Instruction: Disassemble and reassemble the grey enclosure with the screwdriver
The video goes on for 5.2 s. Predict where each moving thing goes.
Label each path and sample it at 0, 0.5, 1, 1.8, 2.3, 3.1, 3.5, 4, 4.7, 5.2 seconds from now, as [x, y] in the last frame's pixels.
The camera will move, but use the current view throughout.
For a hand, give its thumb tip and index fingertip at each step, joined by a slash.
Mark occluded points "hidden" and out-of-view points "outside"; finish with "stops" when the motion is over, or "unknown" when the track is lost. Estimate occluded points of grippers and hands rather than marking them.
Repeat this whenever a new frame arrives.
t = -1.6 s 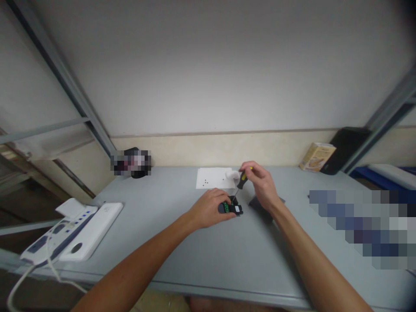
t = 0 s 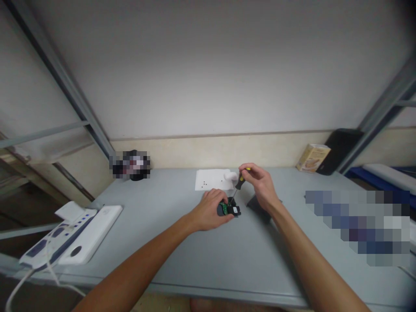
right hand: [242, 170]/[239, 168] [244, 169]/[237, 167] [241, 171]/[239, 173] [239, 172]/[237, 172] [239, 172]/[235, 168] [236, 175]/[237, 167] stops

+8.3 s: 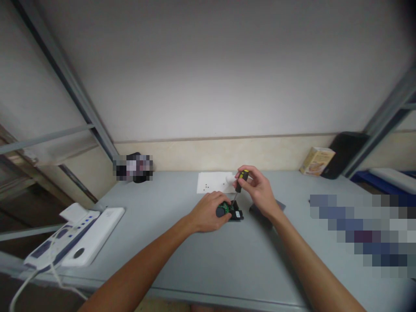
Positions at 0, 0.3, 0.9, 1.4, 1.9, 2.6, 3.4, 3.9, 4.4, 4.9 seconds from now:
black and yellow screwdriver: [240, 183] [241, 182] [241, 183] [242, 182] [248, 178] [262, 175] [235, 210] [250, 226] [261, 253] [289, 216]
green circuit board: [232, 211] [232, 211] [232, 211] [232, 211] [230, 211] [230, 211] [225, 208] [236, 225] [242, 241] [254, 242]
flat grey enclosure base plate: [222, 211] [222, 211] [221, 211] [222, 211] [221, 213] [221, 213] [218, 212] [218, 211] [216, 215] [212, 211]
grey enclosure cover with red marking: [266, 211] [266, 211] [266, 211] [266, 211] [266, 211] [266, 211] [266, 211] [266, 211] [266, 211] [277, 210]
left hand: [230, 215]/[232, 207] [229, 216]/[231, 207] [230, 216]/[231, 208] [229, 212]/[231, 208] [222, 199]/[222, 202] [222, 187]/[222, 187] [215, 224]/[214, 201] [208, 221]/[209, 200] [208, 224]/[204, 224] [206, 221]/[203, 222]
right hand: [238, 179]/[240, 172] [238, 179]/[240, 171] [238, 179]/[240, 172] [241, 176]/[244, 169] [249, 170]/[253, 165] [266, 166]/[271, 162] [232, 222]/[224, 206] [246, 239]/[237, 223] [255, 264]/[249, 248] [281, 223]/[271, 214]

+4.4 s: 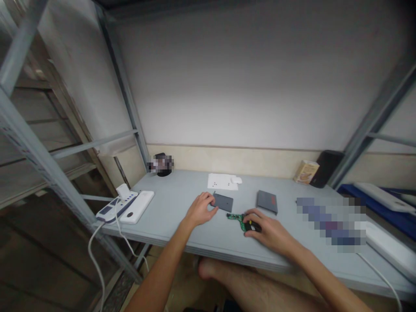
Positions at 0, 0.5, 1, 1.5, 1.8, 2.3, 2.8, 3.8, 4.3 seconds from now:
black and yellow screwdriver: [253, 226] [275, 206] [268, 215] [260, 207] [258, 206] [261, 223] stops
green circuit board: [240, 221] [249, 222] [249, 222] [249, 222] [249, 222] [246, 218] stops
grey enclosure cover with red marking: [266, 201] [266, 199] [258, 206] [256, 201] [254, 197] stops
left hand: [217, 207]/[214, 207] [215, 206]/[212, 206] [214, 205]/[213, 206] [213, 205]/[217, 200] stops
right hand: [248, 232]/[245, 224] [269, 210]/[263, 204] [264, 218]/[257, 206] [262, 209]/[254, 201] [258, 207]/[252, 202] [256, 230]/[249, 219] [256, 228]/[247, 218] [259, 229]/[249, 215] [256, 229]/[249, 215]

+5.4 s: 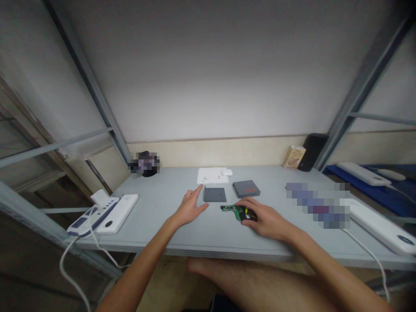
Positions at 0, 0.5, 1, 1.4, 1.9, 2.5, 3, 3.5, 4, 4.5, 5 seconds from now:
black and yellow screwdriver: [250, 216] [250, 209] [231, 194] [231, 195] [230, 195] [229, 198] [237, 162] [233, 170] stops
green circuit board: [237, 211] [236, 207] [220, 192] stops
left hand: [207, 204]/[202, 184] [212, 204]/[212, 190] [214, 204]/[212, 187] [213, 204]/[213, 187] [211, 203]/[212, 187] [210, 206]/[210, 189] [210, 206]/[210, 189] [208, 178]/[208, 182] [212, 177]/[214, 178] stops
right hand: [245, 222]/[237, 206] [243, 214]/[238, 204] [225, 197]/[223, 193] [225, 201]/[223, 194] [222, 200]/[222, 193] [223, 201]/[222, 195] [244, 151]/[238, 158] [234, 163]/[233, 169] [235, 161]/[233, 169] stops

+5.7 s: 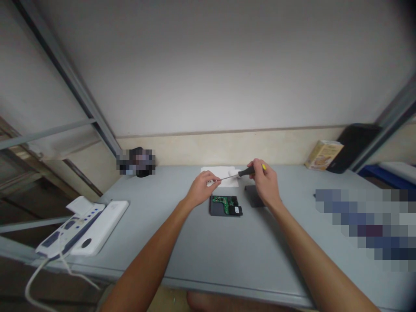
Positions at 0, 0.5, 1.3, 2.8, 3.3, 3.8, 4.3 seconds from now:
black and yellow screwdriver: [246, 172] [247, 171] [246, 166] [247, 176] [248, 176] [245, 177] [240, 179]
left hand: [221, 182]/[222, 182] [221, 181]/[224, 182] [224, 182]/[225, 184] [235, 223]/[236, 197] stops
right hand: [255, 158]/[248, 168] [256, 158]/[249, 169] [256, 158]/[251, 157] [252, 165]/[246, 168] [252, 167]/[246, 169] [248, 169]/[242, 171] [239, 173]/[236, 174]

